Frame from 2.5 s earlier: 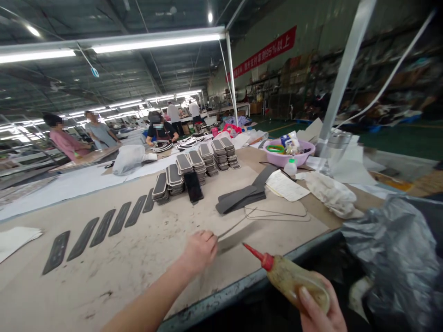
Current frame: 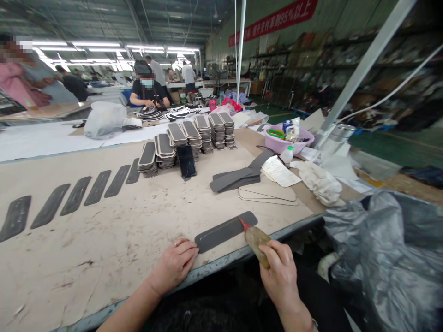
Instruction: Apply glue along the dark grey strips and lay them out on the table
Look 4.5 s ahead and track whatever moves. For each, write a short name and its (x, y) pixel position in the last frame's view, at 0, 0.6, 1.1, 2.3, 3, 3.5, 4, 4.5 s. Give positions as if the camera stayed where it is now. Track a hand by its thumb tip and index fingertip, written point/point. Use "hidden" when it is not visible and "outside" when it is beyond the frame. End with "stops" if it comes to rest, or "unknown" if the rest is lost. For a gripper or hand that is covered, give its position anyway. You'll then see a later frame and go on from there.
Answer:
glue bottle with red nozzle: (258, 243) (238, 256) (224, 271) (235, 265) (243, 262) (268, 235) (274, 241) (279, 246)
right hand: (267, 253)/(259, 248) (247, 264)/(243, 263) (237, 277)/(227, 278) (250, 275)/(236, 271) (256, 269)/(248, 267) (275, 245)/(270, 237) (281, 250)/(276, 243) (283, 254)/(284, 248)

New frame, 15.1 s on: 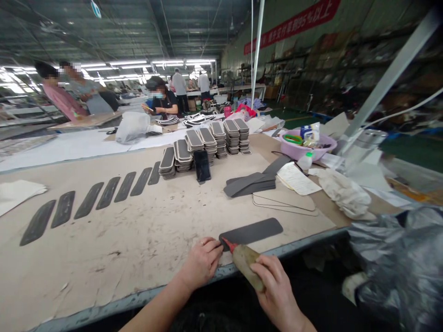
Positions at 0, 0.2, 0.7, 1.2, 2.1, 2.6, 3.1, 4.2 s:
glue bottle with red nozzle: (248, 264) (251, 262) (283, 251) (293, 249) (255, 279) (294, 266) (271, 267) (302, 247)
right hand: (264, 276)/(251, 269) (269, 277)/(254, 267) (293, 263)/(286, 253) (296, 256)/(301, 251) (269, 288)/(259, 280) (301, 276)/(300, 267) (282, 277)/(281, 268) (304, 253)/(309, 247)

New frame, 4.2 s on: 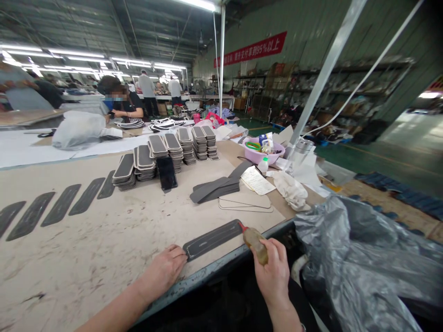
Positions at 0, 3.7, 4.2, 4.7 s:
glue bottle with red nozzle: (255, 243) hidden hidden (259, 256)
dark grey strip: (210, 189) hidden hidden (221, 240)

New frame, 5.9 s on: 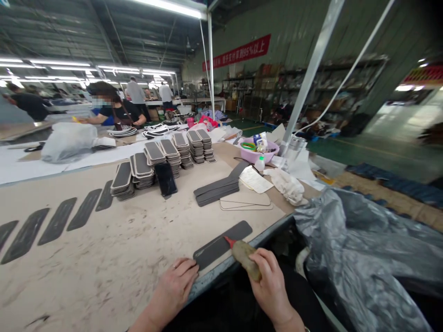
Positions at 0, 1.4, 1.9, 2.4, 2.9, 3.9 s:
glue bottle with red nozzle: (246, 258) (229, 284) (262, 265) (244, 268) (263, 255) (274, 257)
right hand: (254, 266)/(250, 259) (239, 291)/(234, 282) (264, 271)/(266, 262) (251, 274)/(248, 266) (264, 259)/(268, 251) (274, 262)/(279, 253)

